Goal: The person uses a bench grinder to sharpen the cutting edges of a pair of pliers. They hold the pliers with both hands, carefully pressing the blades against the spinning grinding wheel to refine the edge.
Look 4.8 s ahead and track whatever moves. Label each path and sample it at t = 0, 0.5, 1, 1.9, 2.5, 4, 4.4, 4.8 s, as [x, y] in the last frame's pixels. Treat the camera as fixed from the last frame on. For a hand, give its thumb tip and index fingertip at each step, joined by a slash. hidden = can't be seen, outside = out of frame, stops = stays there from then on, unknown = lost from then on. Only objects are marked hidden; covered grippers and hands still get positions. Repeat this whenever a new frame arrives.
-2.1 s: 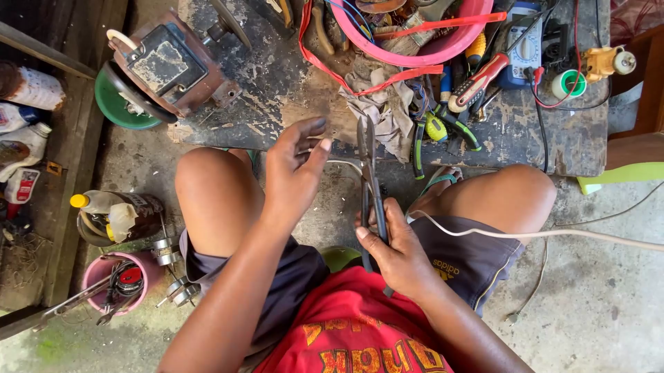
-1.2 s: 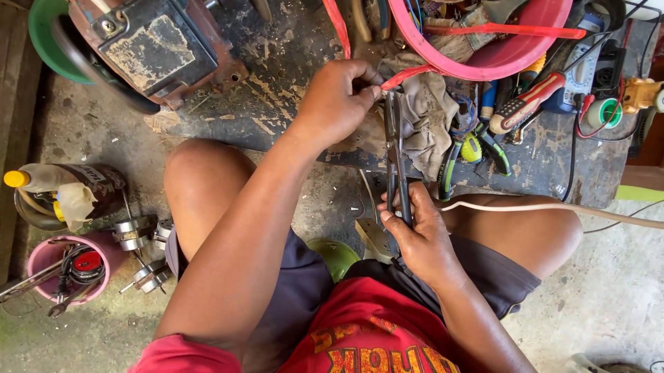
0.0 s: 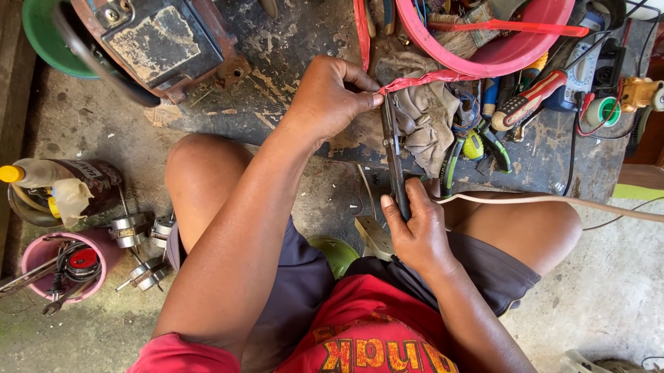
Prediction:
black-handled metal snips: [392, 150] [393, 152] [388, 154] [317, 131] [323, 119] [338, 122] [339, 128] [328, 135]
red plastic strip: [382, 91] [382, 89] [352, 104] stops
left hand: [376, 101]/[376, 96] [376, 94]/[379, 94] [346, 82]/[360, 61] [282, 80]/[297, 73] [286, 80]/[294, 67] [290, 89]/[291, 74] [290, 96]/[293, 82] [293, 93]/[286, 84]
right hand: [387, 201]/[397, 203] [396, 219]/[389, 176] [382, 221]/[387, 198] [356, 215]/[329, 173] [369, 193]/[323, 145] [333, 189]/[342, 162] [330, 185]/[342, 155] [348, 147]/[322, 97]

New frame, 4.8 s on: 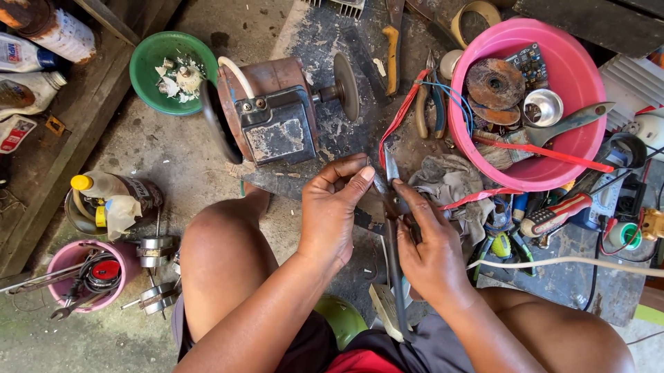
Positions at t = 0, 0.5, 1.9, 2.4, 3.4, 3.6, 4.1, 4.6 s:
black-handled metal snips: [391, 212] [392, 185] [371, 177] [364, 175] [366, 178] [367, 180] [365, 177] [363, 173]
left hand: [372, 172]/[365, 162] [355, 152]/[358, 136] [312, 85]/[312, 50] [306, 85]/[305, 51] [313, 85]/[315, 58] [311, 85]/[314, 62] [306, 89]/[307, 57] [305, 89]/[305, 61]
right hand: [403, 224]/[395, 182] [386, 197]/[390, 166] [363, 183]/[361, 156] [353, 181]/[359, 159] [356, 184]/[360, 158] [357, 183]/[361, 160] [355, 181]/[357, 160] [355, 178]/[356, 153]

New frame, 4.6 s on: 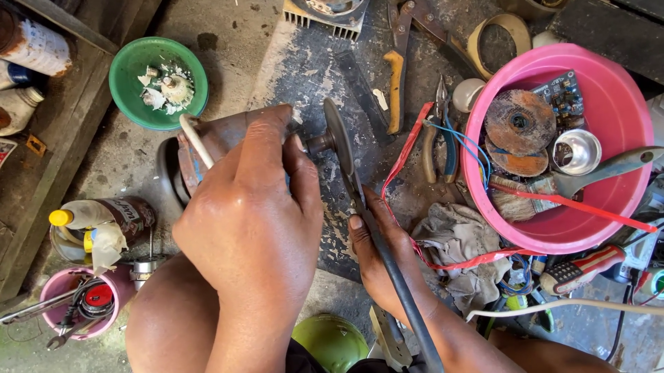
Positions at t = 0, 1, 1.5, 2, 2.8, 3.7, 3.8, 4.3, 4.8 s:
black-handled metal snips: [363, 212] [371, 215] [368, 215] [371, 220] [393, 262] [389, 319] [390, 324] [390, 322] [414, 281]
rusty bench grinder: [237, 157] [269, 155] [260, 157] [259, 155] [257, 165] [232, 184] stops
left hand: [279, 151]/[277, 117] [290, 152]/[290, 115] [288, 148]/[289, 114] [286, 147]/[287, 113] [293, 145]/[288, 109] [346, 303]/[344, 272] [349, 307]/[355, 273] [350, 307]/[352, 268] [360, 318]/[350, 286]
right hand: [354, 222]/[355, 186] [361, 220]/[362, 186] [358, 223]/[359, 190] [360, 227]/[362, 190] [384, 277]/[383, 237] [414, 326]/[398, 293] [414, 325]/[400, 297] [413, 321]/[398, 291] [406, 308]/[397, 275]

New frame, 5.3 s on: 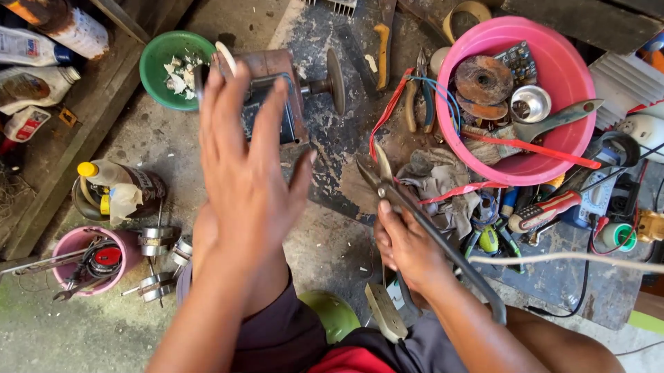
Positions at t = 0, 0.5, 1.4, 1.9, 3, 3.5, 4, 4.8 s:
black-handled metal snips: [389, 193] [391, 161] [361, 157] stops
rusty bench grinder: [259, 102] [253, 100] [280, 91] [291, 92] [276, 90] [284, 91] [281, 91] [291, 88]
left hand: [306, 148]/[280, 81] [273, 121]/[274, 77] [293, 128]/[290, 74] [296, 130]/[290, 80] [298, 115]/[284, 77] [303, 119]/[289, 80] [304, 115]/[291, 77] [309, 123]/[291, 75]
right hand: [382, 208]/[379, 217] [383, 167]/[380, 181] [353, 168]/[357, 145] [355, 166]/[359, 139] [348, 161]/[353, 139] [352, 162]/[356, 136] stops

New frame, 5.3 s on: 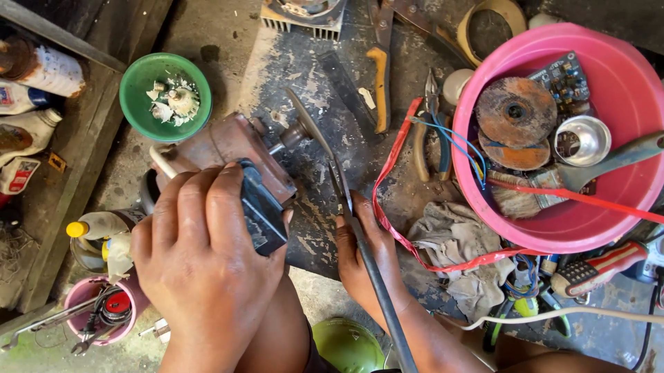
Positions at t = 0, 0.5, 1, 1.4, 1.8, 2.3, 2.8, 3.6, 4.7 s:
black-handled metal snips: [352, 219] [350, 217] [346, 208] [345, 204] [346, 201] [345, 203] [345, 203] [347, 205] [376, 284]
rusty bench grinder: [230, 178] [223, 183] [223, 181] [225, 181] [226, 181] [223, 180] [224, 178] [225, 175] [216, 187]
left hand: [272, 194]/[233, 164] [263, 214]/[228, 166] [266, 218]/[229, 165] [267, 219]/[231, 166] [267, 228]/[233, 167] [262, 217]/[231, 165] [270, 217]/[235, 164] [267, 222]/[236, 163] [281, 254]/[253, 227]
right hand: [342, 224]/[344, 194] [340, 225]/[343, 194] [337, 219]/[339, 190] [337, 214]/[337, 186] [337, 211]/[337, 182] [335, 212]/[335, 184] [337, 213]/[335, 184] [338, 214]/[338, 185] [364, 301]/[372, 340]

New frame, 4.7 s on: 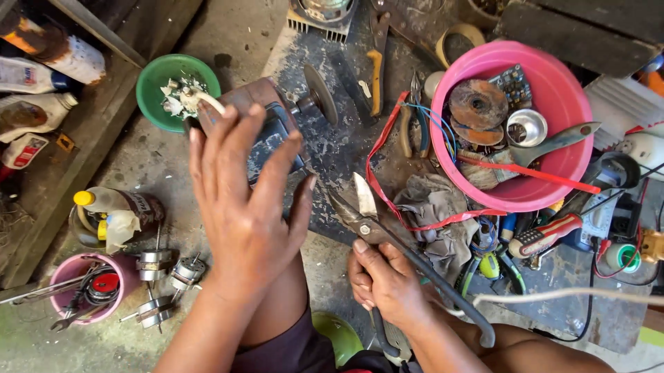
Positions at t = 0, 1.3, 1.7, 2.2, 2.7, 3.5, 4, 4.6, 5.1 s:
black-handled metal snips: [370, 231] [364, 255] [365, 253] [366, 251] [365, 249] [367, 235] [378, 211] [366, 177] [365, 186]
left hand: [309, 169]/[297, 136] [334, 230]/[341, 213] [331, 227]/[338, 210] [327, 225]/[335, 211] [313, 218]/[334, 215] [348, 233]/[355, 219] [332, 243]/[332, 217] [289, 179]/[267, 108] [288, 179]/[286, 125]
right hand: [359, 245]/[364, 277] [381, 262]/[377, 225] [381, 262]/[378, 224] [386, 259]/[379, 228] [385, 261]/[377, 229] [384, 251]/[386, 219] [366, 229]/[371, 197] [372, 187]/[363, 186] [370, 192]/[350, 200]

